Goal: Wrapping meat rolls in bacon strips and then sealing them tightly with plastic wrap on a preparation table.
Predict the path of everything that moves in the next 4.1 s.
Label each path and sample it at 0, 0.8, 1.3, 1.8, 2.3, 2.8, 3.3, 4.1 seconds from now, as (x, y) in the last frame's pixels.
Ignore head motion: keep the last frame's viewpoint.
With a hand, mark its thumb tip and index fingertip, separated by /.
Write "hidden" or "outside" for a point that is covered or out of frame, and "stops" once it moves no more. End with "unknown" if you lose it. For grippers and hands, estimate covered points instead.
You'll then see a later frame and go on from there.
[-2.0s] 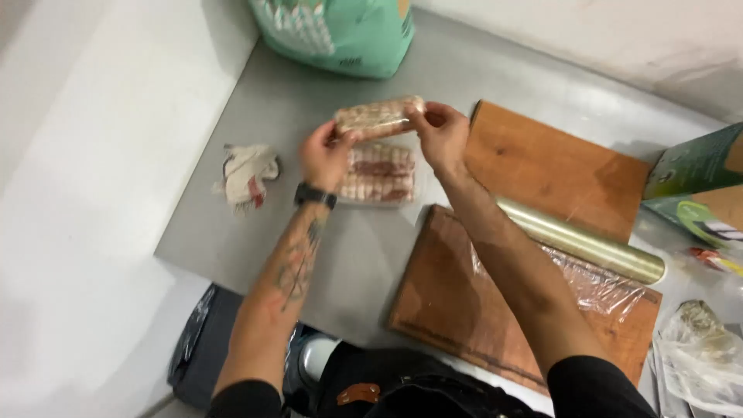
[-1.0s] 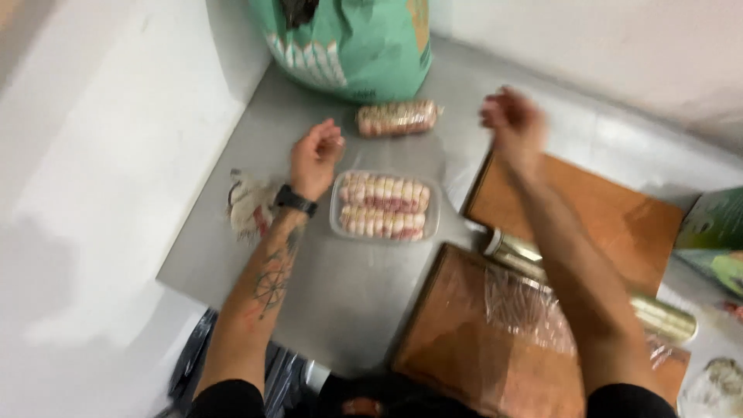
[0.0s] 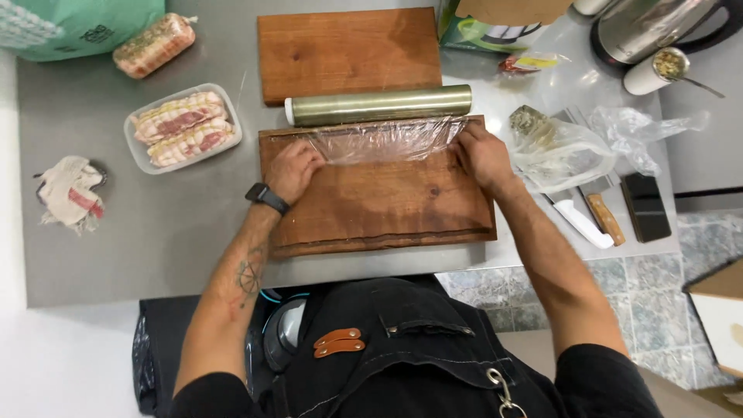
clear plastic wrap sheet: (389, 142) (382, 180) (381, 188) stops
left hand: (324, 161)/(319, 162) (314, 250)/(308, 247) (318, 280)/(318, 274) (259, 291)/(259, 286) (118, 129)/(120, 136) (120, 118)/(129, 128) (130, 117)/(132, 119) (133, 110)/(152, 121)
right hand: (450, 145)/(457, 142) (467, 227)/(477, 225) (456, 258)/(460, 258) (426, 276)/(430, 275) (190, 94)/(203, 89) (175, 97)/(200, 80) (172, 95)/(182, 73) (192, 98)/(204, 84)

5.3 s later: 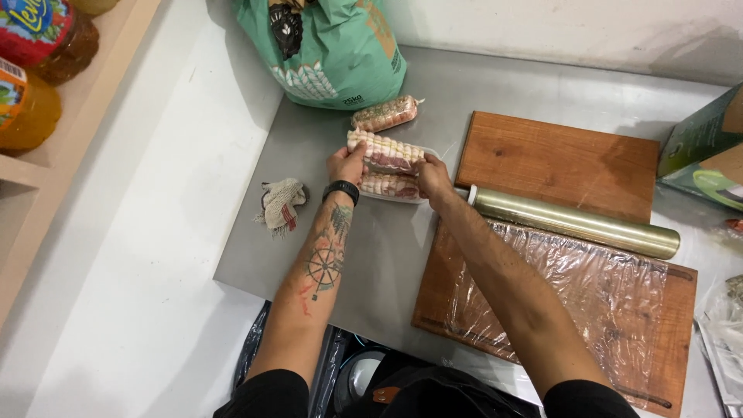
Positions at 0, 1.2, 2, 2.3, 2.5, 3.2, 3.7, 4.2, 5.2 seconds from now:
tied bacon-wrapped meat roll: (387, 151) (564, 297) (551, 297) stops
white cloth with red stripes: (281, 203) (281, 203) (281, 203) (281, 203) (281, 203) (352, 311) (281, 251) (367, 273) (367, 273)
clear plastic bag of dried herbs: (722, 343) (722, 343) (722, 343) (722, 343) (722, 343) (722, 343) (722, 343) (722, 343) (711, 319)
left hand: (363, 145)/(363, 154) (537, 289)/(528, 293) (490, 284)/(488, 279) (453, 284)/(462, 280) (356, 237)/(346, 225) (348, 319)/(349, 306) (301, 261)/(275, 261) (681, 410)/(677, 398) outside/(738, 382)
right hand: (423, 162)/(418, 158) (646, 324)/(623, 309) (660, 332)/(657, 313) (652, 349)/(651, 332) (612, 363)/(614, 343) (360, 338)/(360, 320) outside/(388, 389) outside/(730, 417) (737, 314)/(738, 315)

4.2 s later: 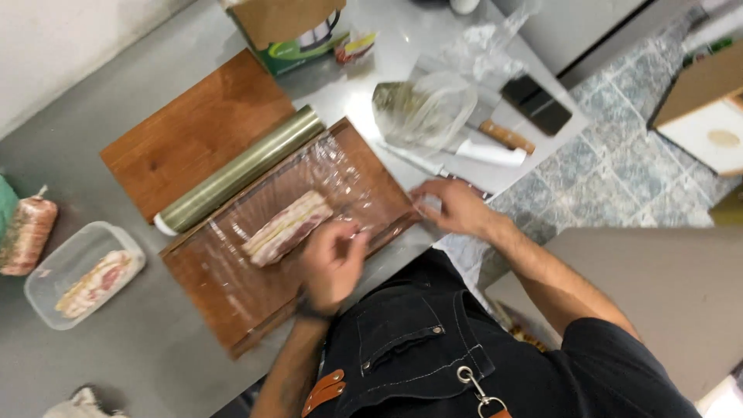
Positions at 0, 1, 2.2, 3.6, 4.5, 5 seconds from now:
red spice packet with yellow label: (355, 48) (355, 48) (363, 33) (255, 214) (245, 235) (245, 235)
clear plastic bag of dried herbs: (427, 110) (406, 119) (419, 118) stops
left hand: (367, 232)/(354, 229) (405, 180)/(388, 172) (361, 22)/(359, 21) (431, 396)/(432, 397) (460, 381)/(459, 381) (462, 377)/(462, 377)
right hand: (415, 208)/(410, 195) (400, 109)/(403, 108) (435, 90)/(434, 71) (269, 211)/(233, 181) (254, 231)/(228, 225) (253, 237)/(223, 225)

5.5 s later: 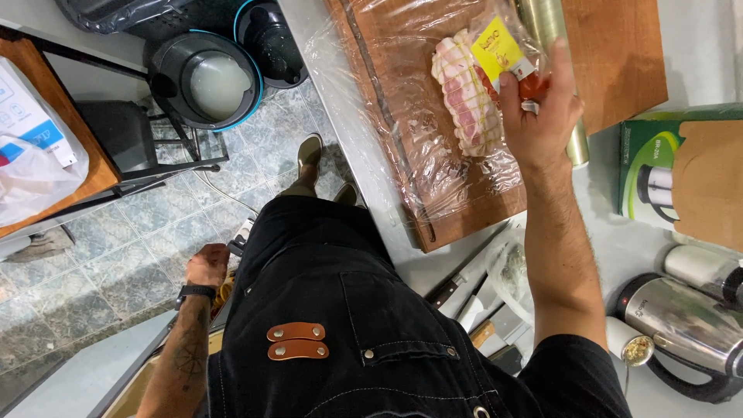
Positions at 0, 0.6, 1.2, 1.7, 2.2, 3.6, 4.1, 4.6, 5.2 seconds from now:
red spice packet with yellow label: (503, 58) (502, 56) (500, 51) (496, 47) (493, 46) (529, 110) (535, 162) (540, 185) (521, 109)
left hand: (228, 251)/(226, 247) (227, 251)/(226, 250) (226, 253)/(223, 251) (227, 254)/(225, 252) (225, 258)/(227, 255) (226, 262)/(225, 258) (230, 269)/(229, 265) (239, 263)/(235, 258) (230, 275)/(229, 271)
right hand: (506, 74)/(557, 45) (507, 76)/(542, 50) (506, 66)/(533, 51) (501, 62)/(525, 40) (503, 60)/(519, 37) (536, 125)/(561, 117) (541, 174)/(582, 173) (543, 199)/(578, 195) (529, 128)/(553, 114)

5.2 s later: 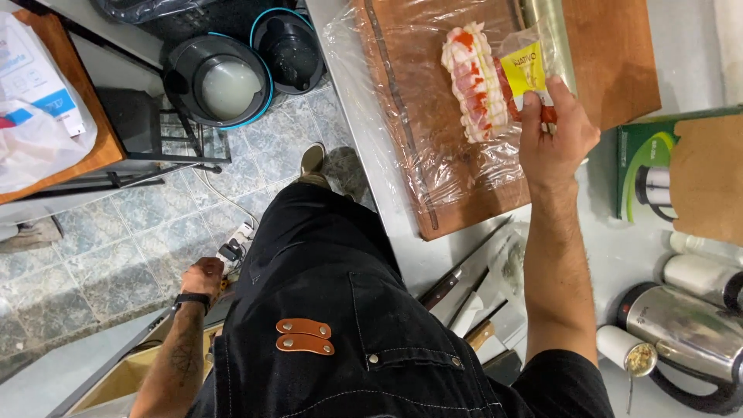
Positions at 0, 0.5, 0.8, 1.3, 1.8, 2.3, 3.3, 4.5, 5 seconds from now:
red spice packet with yellow label: (526, 75) (539, 80) (598, 156) (600, 240) (656, 216) (634, 205) stops
left hand: (223, 262)/(221, 259) (225, 252)/(221, 250) (328, 188)/(331, 180) (578, 242)/(577, 228) (490, 242)/(502, 227) (445, 87)/(439, 67) (488, 89)/(495, 21) (468, 93)/(496, 30) (478, 83)/(494, 22)
right hand: (533, 96)/(556, 77) (538, 104)/(595, 92) (570, 176)/(639, 190) (581, 241)/(599, 237) (644, 222)/(656, 228) (653, 255)/(693, 267) (509, 243)/(534, 243) (489, 245)/(514, 240) (489, 244)/(515, 239)

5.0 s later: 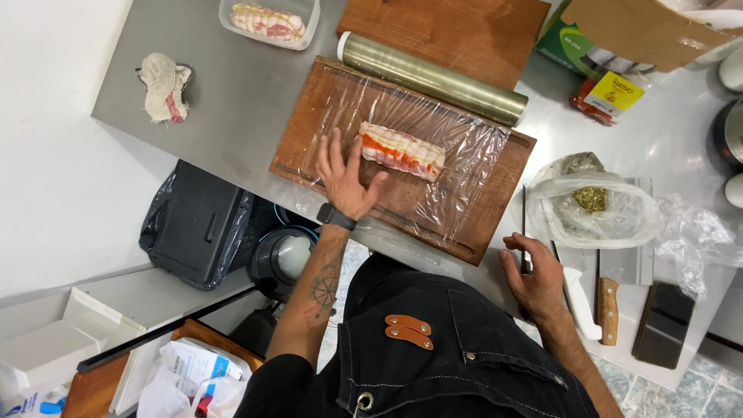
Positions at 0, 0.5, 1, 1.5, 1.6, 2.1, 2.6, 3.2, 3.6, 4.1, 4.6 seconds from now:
left hand: (387, 172)/(360, 137) (447, 204)/(421, 157) (453, 207)/(425, 164) (465, 217)/(448, 174) (463, 214)/(452, 184) (566, 230)/(526, 230) (473, 272)/(464, 267) (340, 289)/(328, 279) (307, 296)/(291, 290) (319, 338)/(305, 335) (312, 342)/(297, 342)
right hand: (502, 252)/(514, 234) (506, 253)/(517, 234) (511, 256)/(523, 238) (517, 264)/(529, 247) (520, 266)/(531, 248) (594, 243)/(598, 232) (582, 195)/(583, 197) (584, 204)/(579, 202) (426, 151)/(424, 156) (414, 149)/(410, 150) (384, 150)/(387, 150)

